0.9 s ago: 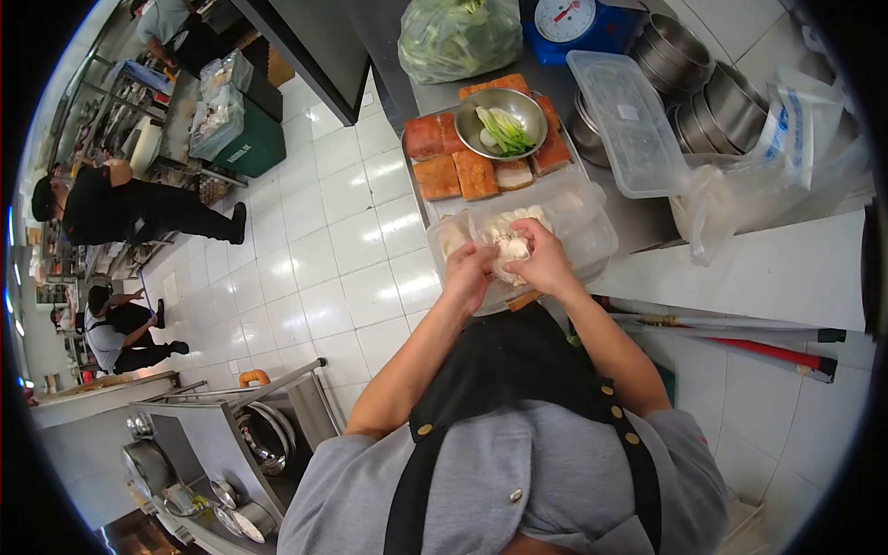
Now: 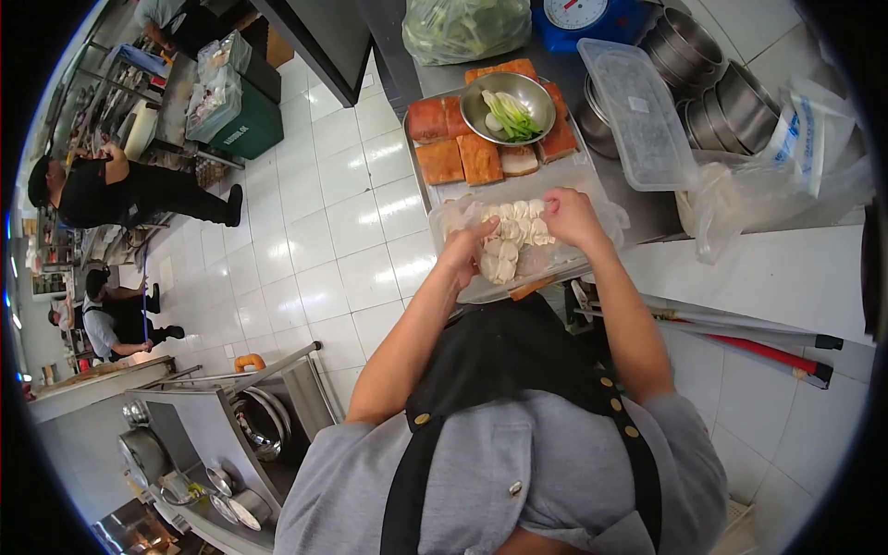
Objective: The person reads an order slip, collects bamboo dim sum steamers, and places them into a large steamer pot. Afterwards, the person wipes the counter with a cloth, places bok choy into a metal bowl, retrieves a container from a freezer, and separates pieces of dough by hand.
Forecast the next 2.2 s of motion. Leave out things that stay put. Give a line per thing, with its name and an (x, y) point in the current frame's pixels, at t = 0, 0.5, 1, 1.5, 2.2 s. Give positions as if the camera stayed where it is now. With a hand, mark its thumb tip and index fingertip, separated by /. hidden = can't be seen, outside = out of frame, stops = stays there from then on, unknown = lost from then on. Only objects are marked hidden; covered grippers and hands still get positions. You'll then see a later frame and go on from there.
clump of white dough pieces: (512, 234) (517, 228) (520, 231) (533, 230) (537, 226)
left hand: (491, 214)/(498, 216) (510, 201)/(521, 200) (522, 210)/(530, 198) (524, 195)/(527, 194) (528, 199)/(531, 197)
right hand: (539, 212)/(543, 193) (536, 232)/(543, 191) (534, 228)/(535, 186) (546, 208)/(545, 182) (556, 210)/(542, 177)

